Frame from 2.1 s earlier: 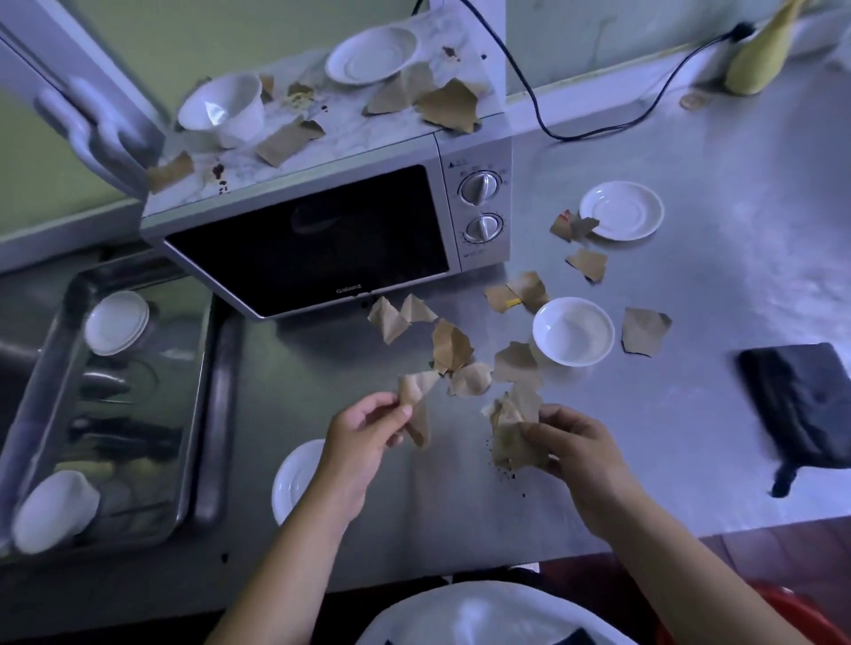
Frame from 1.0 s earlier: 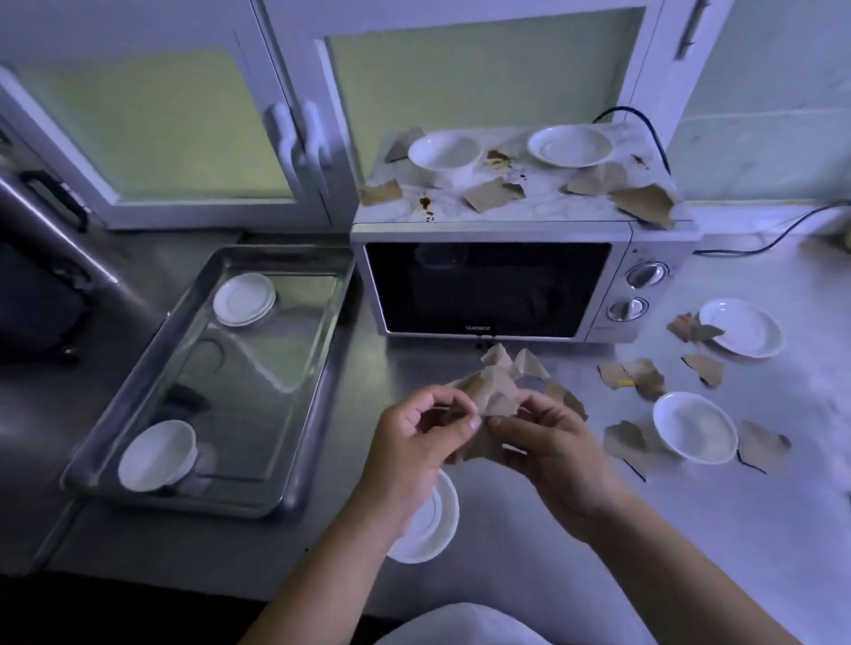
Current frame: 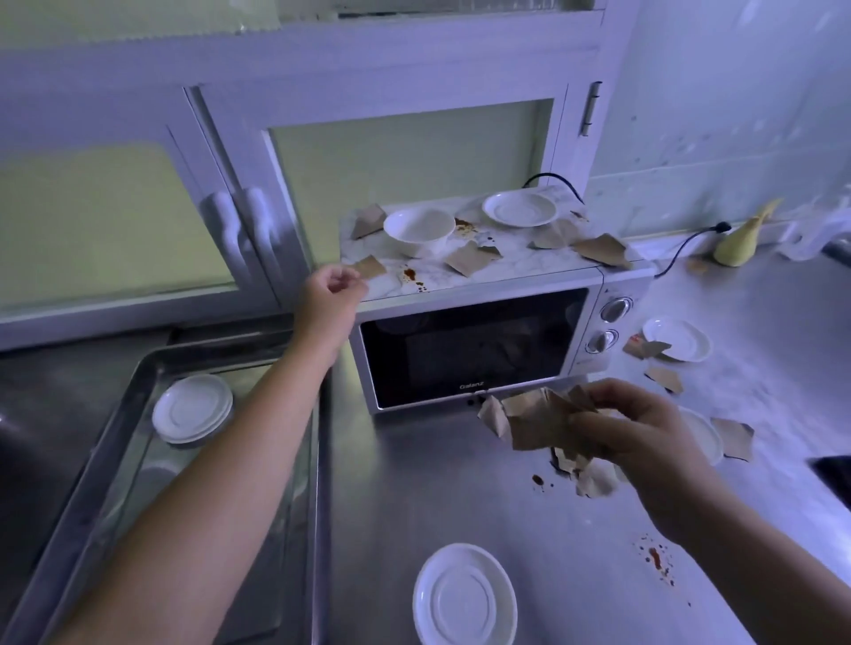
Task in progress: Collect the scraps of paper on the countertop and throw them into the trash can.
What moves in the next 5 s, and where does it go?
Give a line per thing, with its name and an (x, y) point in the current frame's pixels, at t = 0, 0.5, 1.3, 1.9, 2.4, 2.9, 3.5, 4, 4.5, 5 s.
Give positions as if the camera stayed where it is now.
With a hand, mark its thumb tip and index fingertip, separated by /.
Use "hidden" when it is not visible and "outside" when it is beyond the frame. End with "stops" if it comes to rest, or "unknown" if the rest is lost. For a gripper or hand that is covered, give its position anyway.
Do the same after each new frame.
bunch of brown paper scraps: (545, 419) (578, 443) (566, 537) (604, 572) (682, 550) (715, 525) (686, 522) (631, 515) (642, 527) (694, 524)
rectangular brown paper scrap: (368, 267) (364, 263) (556, 525) hidden hidden hidden hidden hidden hidden hidden
folded tan paper scrap: (493, 416) (493, 416) (493, 416) (493, 416) (493, 416) (507, 415) (520, 447) (630, 521) (631, 525) (696, 521)
left hand: (367, 285)/(361, 281) (364, 271)/(349, 269) (541, 532)/(539, 513) (609, 581)/(586, 497) (525, 453)/(524, 443) (501, 430)/(506, 410) (541, 445)/(523, 448) (645, 532)/(630, 494) (637, 542)/(628, 505) (650, 505)/(649, 489)
right hand: (571, 426)/(561, 408) (597, 453)/(592, 437) (569, 538)/(561, 514) (623, 578)/(616, 557) (698, 560)/(696, 543) (730, 536)/(729, 520) (700, 530)/(700, 528) (629, 519)/(627, 518) (664, 539)/(623, 525) (688, 517)/(711, 518)

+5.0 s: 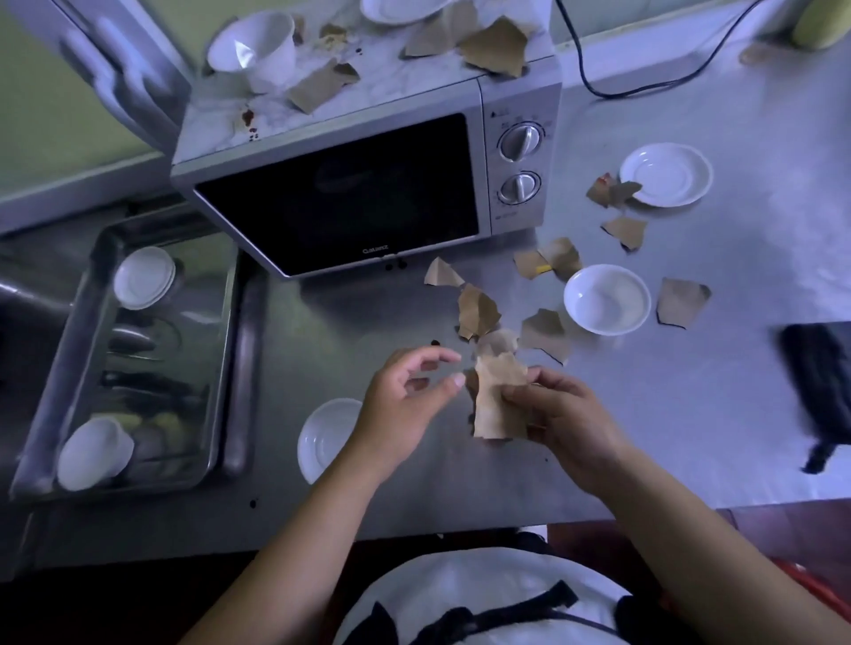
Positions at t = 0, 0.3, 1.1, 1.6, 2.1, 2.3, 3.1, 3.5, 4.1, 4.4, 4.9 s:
bunch of brown paper scraps: (497, 399) (573, 398) (631, 416) (524, 379) (506, 398) (514, 399) (615, 396) (673, 417) (626, 368) (534, 366) (533, 446)
triangular pale paper scrap: (441, 274) (441, 274) (440, 271) (522, 400) (501, 404) (509, 404) hidden hidden hidden hidden hidden
crumpled brown paper scrap: (477, 311) (477, 311) (477, 311) (477, 311) (477, 311) (477, 311) (480, 306) (479, 301) (475, 314) (507, 392) (517, 448)
left hand: (459, 378)/(460, 364) (437, 307)/(431, 307) (430, 284)/(427, 280) (504, 391)/(503, 382) (483, 392)/(477, 388) (489, 394)/(486, 383) (485, 333)/(482, 323) (498, 317)/(483, 319) (457, 307)/(462, 302) (499, 379)/(499, 356) (522, 423)/(522, 407)
right hand: (503, 391)/(510, 395) (582, 394)/(590, 390) (643, 415)/(640, 407) (531, 394)/(527, 385) (516, 415)/(505, 394) (524, 418)/(517, 399) (625, 403)/(627, 390) (685, 428)/(679, 410) (637, 373)/(631, 357) (547, 364)/(535, 354) (541, 432)/(523, 427)

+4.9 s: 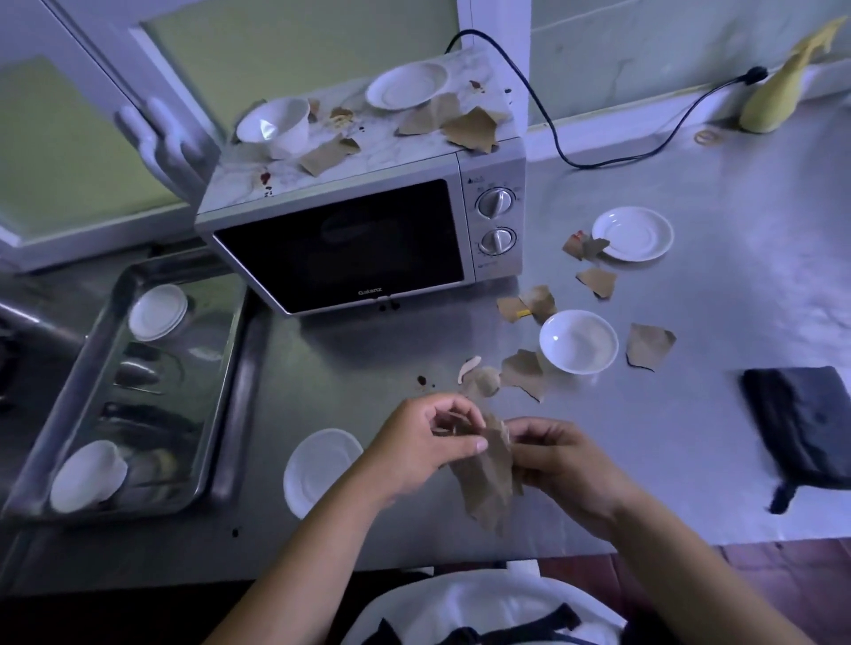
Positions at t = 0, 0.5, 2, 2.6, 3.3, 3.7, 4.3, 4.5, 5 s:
bunch of brown paper scraps: (493, 465) (506, 475) (488, 479) (532, 524) (530, 550) (522, 507) (723, 488) (755, 478) (712, 463)
small rounded pale paper scrap: (483, 380) (483, 380) (493, 458) hidden hidden hidden hidden hidden hidden
narrow pale paper scrap: (468, 367) (468, 367) (468, 367) (465, 366) (498, 467) (532, 492) hidden hidden hidden
left hand: (486, 446)/(484, 429) (507, 436)/(501, 414) (487, 464)/(477, 461) (465, 359)/(459, 358) (492, 464)/(500, 453) (521, 496)/(520, 489) (560, 396)/(558, 396) (522, 382)/(501, 368) (517, 364)/(511, 364)
right hand: (500, 452)/(485, 448) (516, 468)/(517, 458) (500, 483)/(498, 462) (544, 531)/(551, 512) (539, 563)/(551, 544) (529, 510)/(534, 488) (733, 486)/(744, 474) (769, 477)/(772, 465) (727, 463)/(727, 450)

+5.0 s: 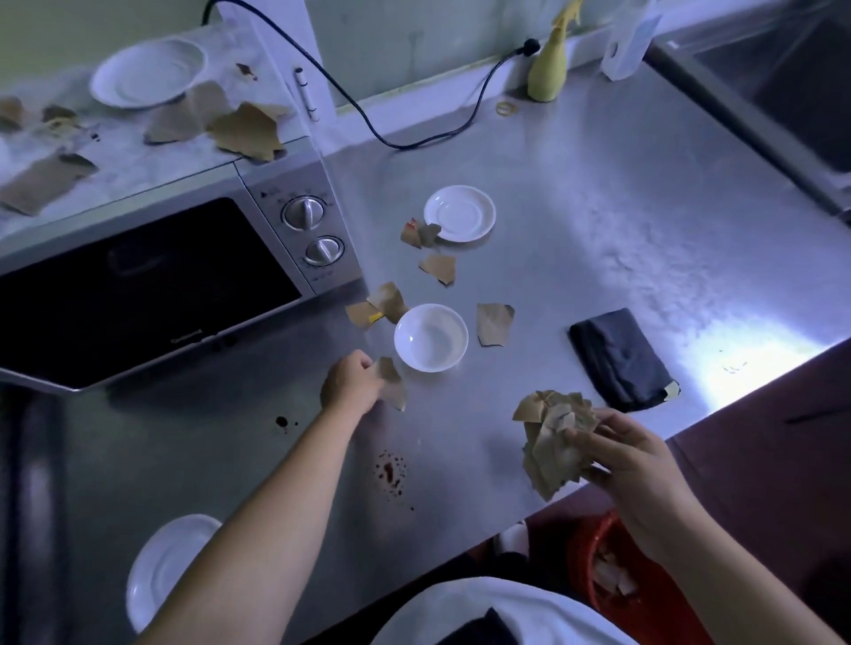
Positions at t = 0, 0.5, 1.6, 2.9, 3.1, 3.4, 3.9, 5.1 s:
bunch of brown paper scraps: (555, 439) (458, 450) (630, 412) (454, 438) (482, 410) (509, 396) (510, 390) (448, 352)
jagged gray-brown paper scrap: (390, 382) (424, 429) hidden hidden hidden hidden hidden hidden
square gray-brown paper scrap: (495, 323) (495, 323) (496, 326) (463, 426) hidden hidden hidden hidden
brown paper scrap with yellow stripe: (376, 307) (376, 307) (376, 307) (376, 307) (376, 307) (376, 307) (384, 308) (392, 361)
left hand: (380, 374)/(373, 376) (408, 426)/(417, 415) (488, 311)/(493, 301) (371, 405)/(391, 403) (367, 363)/(362, 358) (377, 300)/(351, 304) (378, 310)/(351, 313) (401, 345)/(403, 327)
right hand: (566, 436)/(563, 423) (473, 446)/(463, 435) (645, 409)/(642, 395) (461, 417)/(447, 411) (492, 390)/(482, 387) (517, 386)/(510, 373) (521, 380)/(514, 368) (457, 340)/(451, 324)

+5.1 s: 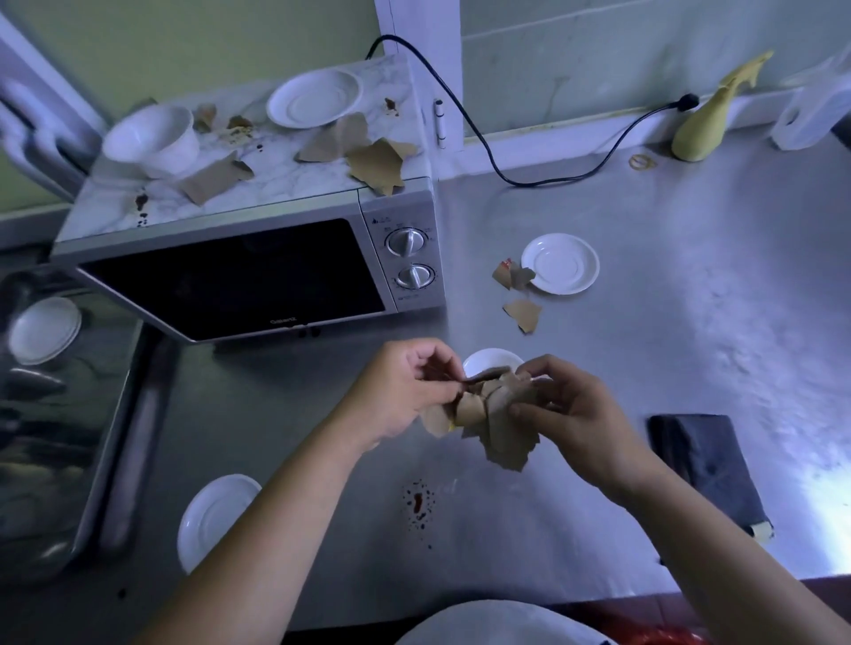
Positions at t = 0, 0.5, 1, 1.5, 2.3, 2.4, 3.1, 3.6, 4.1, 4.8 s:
bunch of brown paper scraps: (503, 418) (568, 424) (567, 424) (630, 426) (640, 415) (645, 416) (651, 428) (656, 432) (632, 423) (499, 424)
brown paper scrap with yellow stripe: (445, 410) (548, 426) (570, 409) hidden hidden hidden hidden hidden hidden hidden
small tan paper scrap: (523, 315) (523, 315) (523, 315) (529, 317) (495, 302) (492, 307) (504, 294) (497, 300) (560, 373) hidden
brown paper scrap with red mark: (513, 275) (513, 275) (513, 275) (513, 275) (513, 275) (513, 275) (522, 279) (496, 284) (541, 356) hidden
left hand: (459, 395)/(464, 381) (530, 419)/(533, 391) (540, 408)/(543, 398) (536, 311)/(523, 302) (488, 279)/(488, 277) (493, 294)/(495, 284) (500, 285)/(507, 279) (495, 291)/(497, 286) (567, 381)/(568, 366) (479, 432)/(479, 432)
right hand: (515, 408)/(513, 390) (571, 425)/(567, 408) (563, 426)/(559, 406) (628, 429)/(638, 408) (636, 419)/(652, 397) (638, 420)/(653, 398) (646, 434)/(659, 415) (653, 436)/(666, 417) (641, 425)/(632, 406) (501, 427)/(502, 404)

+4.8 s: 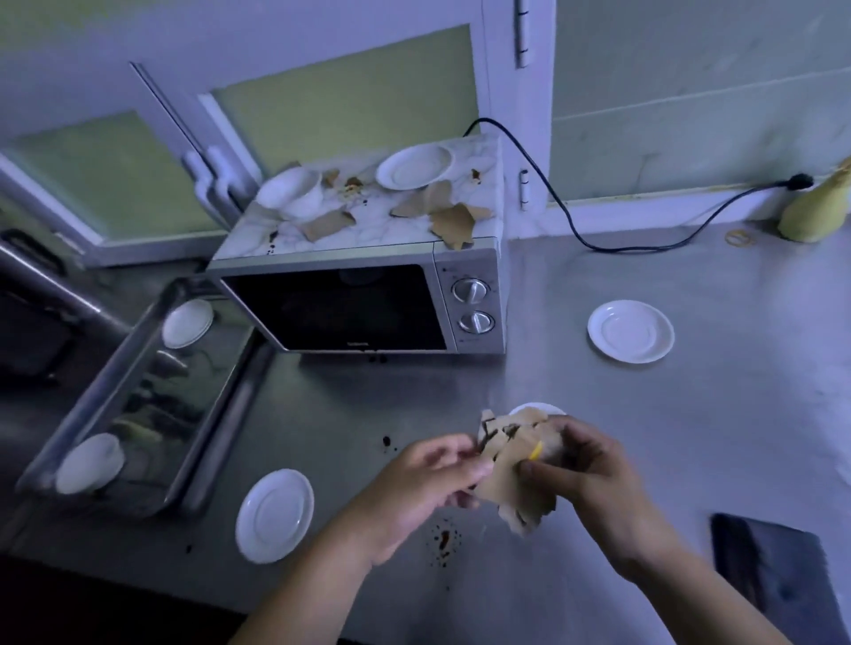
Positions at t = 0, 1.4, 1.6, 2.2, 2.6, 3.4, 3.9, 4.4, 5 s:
bunch of brown paper scraps: (517, 465) (287, 407) (287, 415) (269, 440) (235, 422) (252, 419) (241, 410) (238, 403) (185, 433)
large dark brown paper scrap: (453, 225) (355, 337) (284, 403) (279, 415) hidden hidden hidden hidden hidden
large gray-tan paper scrap: (422, 201) (422, 201) (422, 201) (422, 201) (422, 201) (431, 233) (440, 246) (299, 313) (238, 418)
left hand: (494, 467)/(497, 469) (279, 411)/(295, 397) (282, 415)/(294, 397) (251, 431)/(282, 417) (225, 413)/(236, 398) (236, 415)/(253, 401) (225, 415)/(248, 408) (224, 409)/(236, 399) (174, 402)/(195, 411)
right hand: (521, 471)/(523, 447) (362, 331)/(359, 327) (281, 420)/(303, 411) (279, 437)/(286, 394) (296, 309)/(306, 291) (408, 281)/(406, 255) (423, 266)/(419, 245) (244, 312)/(252, 306) (189, 420)/(188, 387)

